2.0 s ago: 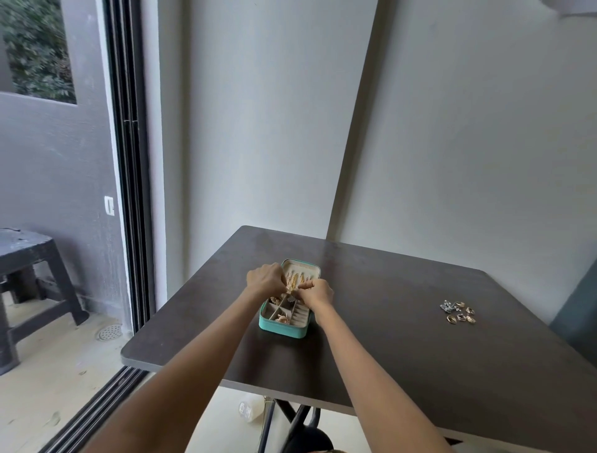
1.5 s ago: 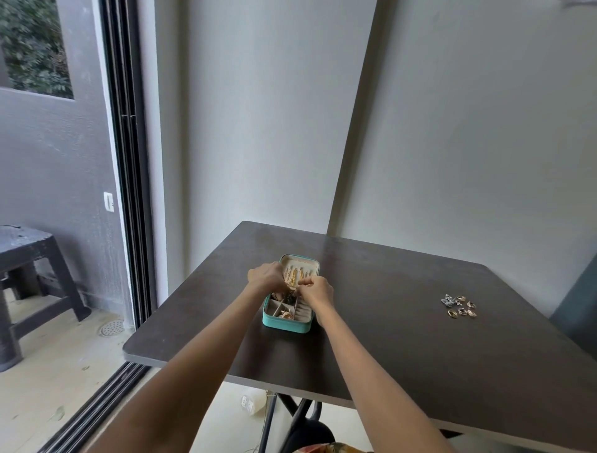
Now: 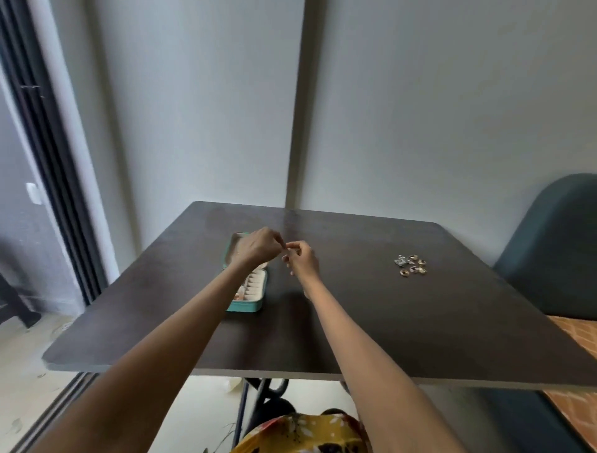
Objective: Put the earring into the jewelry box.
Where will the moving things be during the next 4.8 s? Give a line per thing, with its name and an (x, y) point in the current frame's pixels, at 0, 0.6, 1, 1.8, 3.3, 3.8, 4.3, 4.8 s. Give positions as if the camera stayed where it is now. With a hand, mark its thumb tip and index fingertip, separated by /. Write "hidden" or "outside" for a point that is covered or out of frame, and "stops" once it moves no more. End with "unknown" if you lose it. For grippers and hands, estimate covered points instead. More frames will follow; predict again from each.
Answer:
silver dangling earring: (402, 258) (402, 258) (402, 258) (405, 243) (378, 212) (375, 209) (372, 214) (389, 234)
left hand: (276, 247)/(285, 247) (394, 266)/(395, 261) (391, 255)/(392, 251) (392, 240)/(394, 236) (381, 199)/(382, 202) (378, 194)/(377, 195) (375, 201)/(377, 202) (388, 222)/(389, 223)
right hand: (287, 251)/(285, 248) (423, 269)/(419, 265) (412, 254)/(412, 257) (407, 231)/(406, 232) (381, 215)/(382, 217) (374, 208)/(375, 212) (379, 215)/(375, 216) (407, 252)/(405, 255)

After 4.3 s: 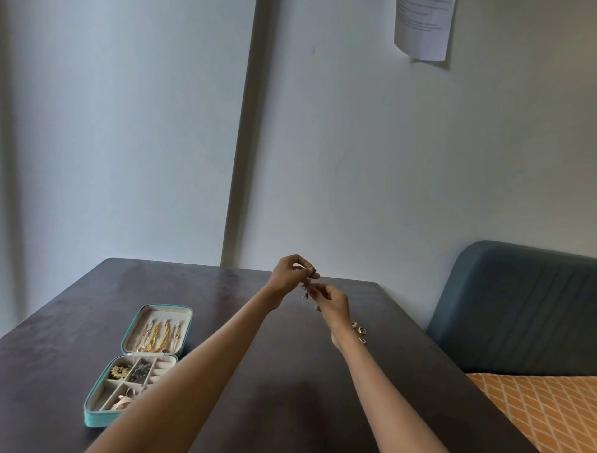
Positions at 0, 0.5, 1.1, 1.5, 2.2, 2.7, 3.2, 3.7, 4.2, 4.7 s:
silver dangling earring: (306, 285) (325, 304) (311, 303) (289, 288) (274, 283) (272, 263) (275, 267) (272, 275) (271, 278) (269, 255)
silver dangling earring: (339, 332) (339, 332) (323, 313) (307, 292) (287, 279) (283, 259) (289, 263) (283, 271) (288, 274) (291, 274)
left hand: (309, 270)/(311, 272) (324, 290)/(325, 291) (313, 285)/(313, 284) (294, 273)/(306, 271) (292, 264)/(291, 270) (290, 246)/(286, 257) (292, 248)/(289, 258) (288, 260)/(286, 261) (276, 263)/(265, 254) (265, 260)/(261, 252)
right hand: (313, 286)/(309, 286) (344, 321)/(343, 323) (334, 299)/(328, 299) (316, 277)/(310, 277) (293, 260)/(285, 259) (285, 264)/(280, 265) (287, 262)/(283, 262) (291, 254)/(289, 249) (284, 253)/(284, 254) (283, 251)/(280, 254)

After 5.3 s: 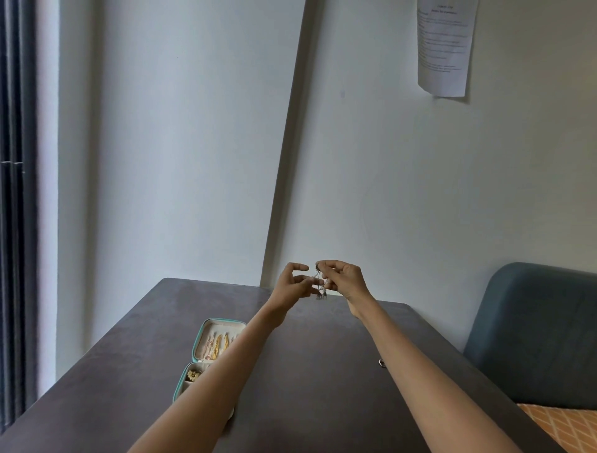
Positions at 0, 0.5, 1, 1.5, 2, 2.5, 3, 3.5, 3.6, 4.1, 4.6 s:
silver dangling earring: (318, 288) (314, 279) (311, 293) (288, 295) (272, 290) (266, 294) (246, 299) (203, 348) (194, 362) (194, 378) (185, 399)
silver dangling earring: (323, 284) (328, 285) (322, 292) (298, 294) (277, 293) (274, 291) (261, 298) (209, 345) (204, 356) (202, 372) (189, 378)
left hand: (311, 278)/(306, 272) (310, 280)/(308, 284) (311, 273)/(313, 268) (296, 274)/(295, 270) (268, 278)/(270, 277) (263, 274)/(271, 275) (246, 279)/(257, 279) (196, 343)/(204, 334) (187, 355)/(197, 348) (185, 376)/(195, 370) (174, 366)/(186, 366)
right hand: (319, 267)/(316, 266) (321, 267)/(318, 268) (316, 271)/(312, 271) (298, 272)/(292, 273) (277, 282)/(277, 271) (281, 278)/(274, 272) (268, 282)/(263, 278) (210, 341)/(210, 333) (202, 351)/(202, 343) (207, 357)/(206, 347) (196, 369)/(192, 362)

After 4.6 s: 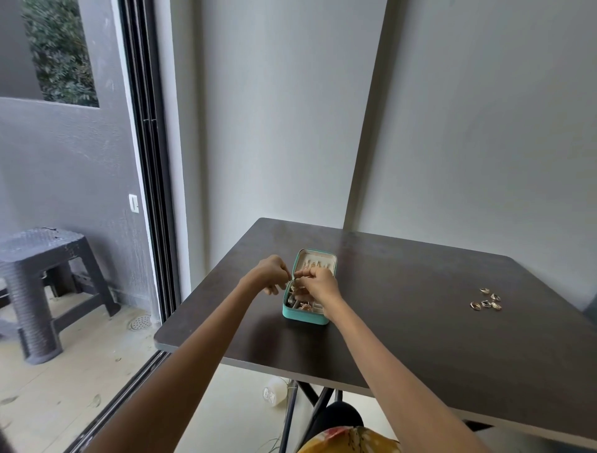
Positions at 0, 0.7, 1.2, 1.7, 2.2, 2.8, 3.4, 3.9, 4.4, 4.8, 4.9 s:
silver dangling earring: (293, 289) (292, 298) (292, 306) stops
left hand: (280, 279)/(288, 282) (283, 298)/(286, 291) (290, 296)/(291, 293) (294, 300)/(291, 288) (296, 307)/(293, 288) (294, 293)/(300, 288) (301, 296)/(308, 290) (392, 286)/(394, 281) (464, 304)/(461, 294) (465, 300)/(469, 300) (466, 301)/(469, 300)
right hand: (297, 283)/(294, 279) (288, 299)/(310, 287) (303, 295)/(307, 295) (305, 298)/(305, 293) (307, 308)/(306, 300) (314, 300)/(310, 297) (307, 293)/(312, 294) (395, 290)/(393, 295) (482, 309)/(483, 303) (479, 306)/(476, 302) (479, 304)/(478, 303)

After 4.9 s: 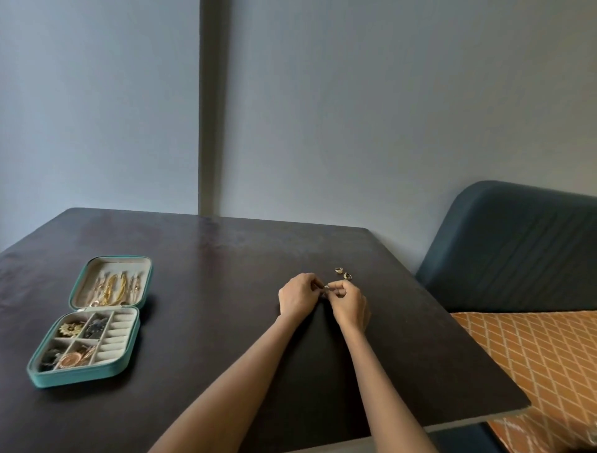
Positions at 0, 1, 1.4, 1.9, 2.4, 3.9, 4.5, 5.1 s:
gold hoop earring: (325, 288) (236, 278) (148, 294) (113, 311) (119, 311) (124, 317) stops
left hand: (318, 288)/(321, 286) (231, 281)/(236, 270) (139, 286)/(146, 277) (120, 305)/(124, 282) (119, 299)/(128, 277) (254, 287)/(253, 273) (324, 293)/(327, 279) (331, 286)/(333, 286)
right hand: (329, 289)/(330, 287) (241, 281)/(240, 272) (151, 294)/(149, 285) (125, 312)/(122, 302) (149, 303)/(129, 306) (261, 285)/(257, 281) (349, 290)/(347, 284) (339, 285)/(334, 286)

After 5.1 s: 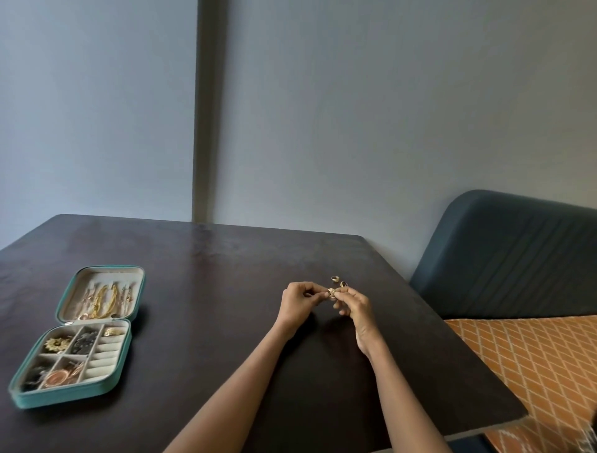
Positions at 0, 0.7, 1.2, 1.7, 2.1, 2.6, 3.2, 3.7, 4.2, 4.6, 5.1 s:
gold hoop earring: (331, 293) (323, 293) (325, 293) (302, 293) (203, 298) (121, 326) (115, 333) (115, 334) (115, 336) (110, 340) (110, 340)
left hand: (328, 295)/(330, 295) (321, 293)/(320, 296) (327, 296)/(324, 293) (300, 294)/(300, 294) (197, 301)/(199, 293) (120, 328)/(138, 284) (111, 332)/(130, 272) (113, 331)/(127, 277) (116, 330)/(130, 279) (249, 292)/(256, 280) (326, 294)/(326, 282)
right hand: (336, 295)/(331, 295) (327, 294)/(327, 285) (330, 294)/(326, 288) (300, 296)/(301, 288) (205, 297)/(204, 293) (122, 328)/(126, 320) (111, 341)/(109, 332) (142, 328)/(118, 335) (144, 325)/(120, 331) (257, 296)/(250, 293) (352, 296)/(351, 286)

